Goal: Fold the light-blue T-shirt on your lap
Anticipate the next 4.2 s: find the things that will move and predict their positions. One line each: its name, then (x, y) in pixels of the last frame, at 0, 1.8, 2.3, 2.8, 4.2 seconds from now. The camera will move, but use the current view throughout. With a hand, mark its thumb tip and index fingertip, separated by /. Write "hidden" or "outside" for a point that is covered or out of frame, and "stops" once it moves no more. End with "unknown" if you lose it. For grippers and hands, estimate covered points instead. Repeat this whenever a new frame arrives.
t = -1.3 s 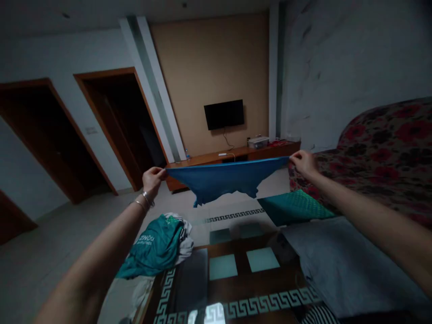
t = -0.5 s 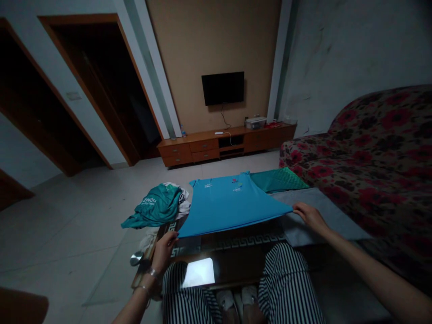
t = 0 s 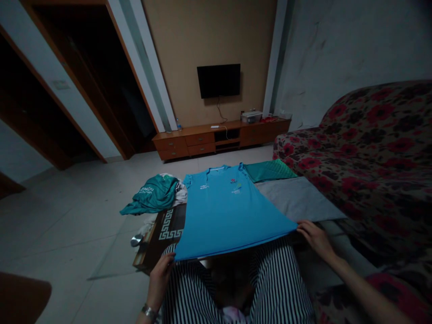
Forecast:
left hand: (173, 263)/(176, 262) (192, 176)/(196, 176) (188, 178)/(187, 177) (188, 179)/(187, 178) (202, 170)/(200, 172)
right hand: (298, 229)/(297, 230) (246, 167)/(244, 165) (254, 163)/(253, 164) (246, 163)/(247, 163) (228, 166)/(229, 166)

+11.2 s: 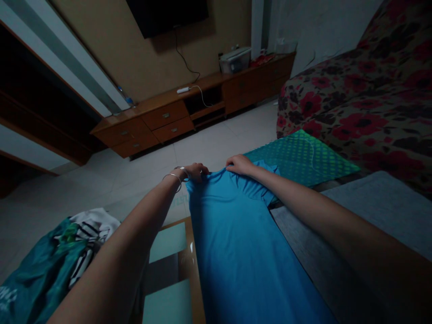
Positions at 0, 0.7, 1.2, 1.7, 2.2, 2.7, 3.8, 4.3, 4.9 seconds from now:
light-blue T-shirt: (243, 257) (242, 254) (242, 252) (244, 253) (208, 258) (209, 263) (218, 280) (218, 282) (222, 296)
left hand: (200, 180)/(207, 175) (204, 177)/(206, 175) (205, 173)/(202, 172) (200, 179)/(196, 178) (164, 190)/(156, 192) (177, 200)/(180, 191) (228, 242)/(225, 222) (228, 244)/(228, 239) (229, 245)/(227, 223)
right hand: (228, 169)/(227, 168) (233, 175)/(234, 173) (233, 169)/(231, 167) (231, 168)/(228, 167) (201, 175)/(203, 173) (225, 173)/(223, 171) (229, 186)/(229, 184) (227, 189)/(228, 187) (240, 232)/(235, 223)

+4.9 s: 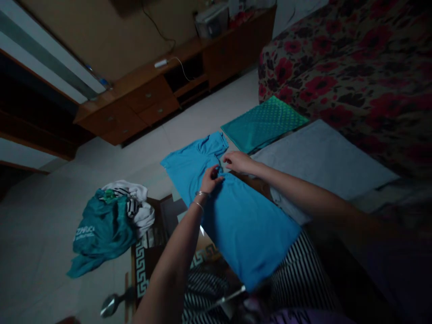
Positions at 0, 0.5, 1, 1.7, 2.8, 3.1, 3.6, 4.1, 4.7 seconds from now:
light-blue T-shirt: (221, 200) (228, 215) (228, 225) (227, 223) (227, 230) (227, 222) (229, 223) (228, 225) (203, 244)
left hand: (222, 179)/(220, 167) (259, 307)/(252, 293) (257, 310)/(257, 317) (256, 310)/(255, 316) (313, 290)/(299, 268) (274, 265)/(276, 249) (255, 311)/(257, 294) (254, 317)/(258, 305) outside
right hand: (228, 167)/(224, 164) (335, 252)/(326, 244) (311, 242)/(302, 238) (303, 245)/(304, 244) (313, 248)/(308, 246) (320, 243)/(315, 241) (312, 242)/(307, 241) (305, 245)/(307, 242) outside

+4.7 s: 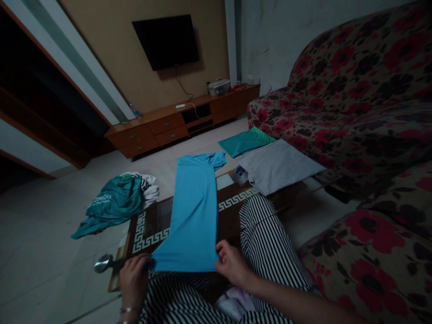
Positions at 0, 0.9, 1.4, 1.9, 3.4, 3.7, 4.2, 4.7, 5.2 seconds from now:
light-blue T-shirt: (194, 202) (166, 215) (170, 217) (171, 223) (184, 211) (185, 210) (184, 212) (191, 206) (200, 200)
left hand: (145, 267)/(152, 261) (147, 285)/(155, 272) (130, 288)/(140, 284) unknown
right hand: (218, 264)/(215, 253) (220, 190)/(216, 190) (226, 200)/(224, 201) (213, 235)/(213, 234) (214, 177)/(216, 176) (217, 176)/(219, 175) (221, 173)/(225, 176) (226, 168)/(225, 166) (240, 178)/(237, 178)

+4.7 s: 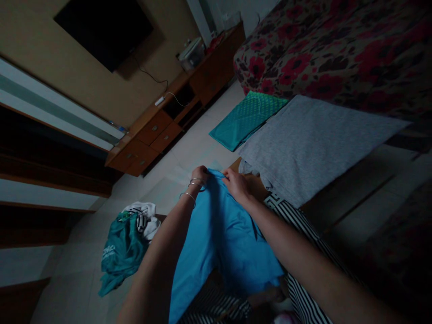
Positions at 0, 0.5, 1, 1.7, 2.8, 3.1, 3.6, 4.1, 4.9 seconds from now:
light-blue T-shirt: (194, 252) (202, 247) (204, 244) (210, 241) (185, 272) (184, 270) (182, 274) stops
left hand: (210, 176)/(208, 173) (212, 173)/(216, 169) (222, 174)/(228, 175) (224, 172)/(226, 162) (232, 271)/(231, 258) (242, 279)/(234, 253) (236, 293)/(220, 262) (238, 288)/(219, 265) (233, 291)/(236, 289)
right hand: (226, 178)/(224, 175) (248, 196)/(245, 195) (255, 223)/(250, 223) (259, 231)/(260, 215) (274, 247)/(264, 244) (271, 263)/(264, 249) (273, 262)/(265, 253) (239, 286)/(226, 276) (231, 268)/(231, 265)

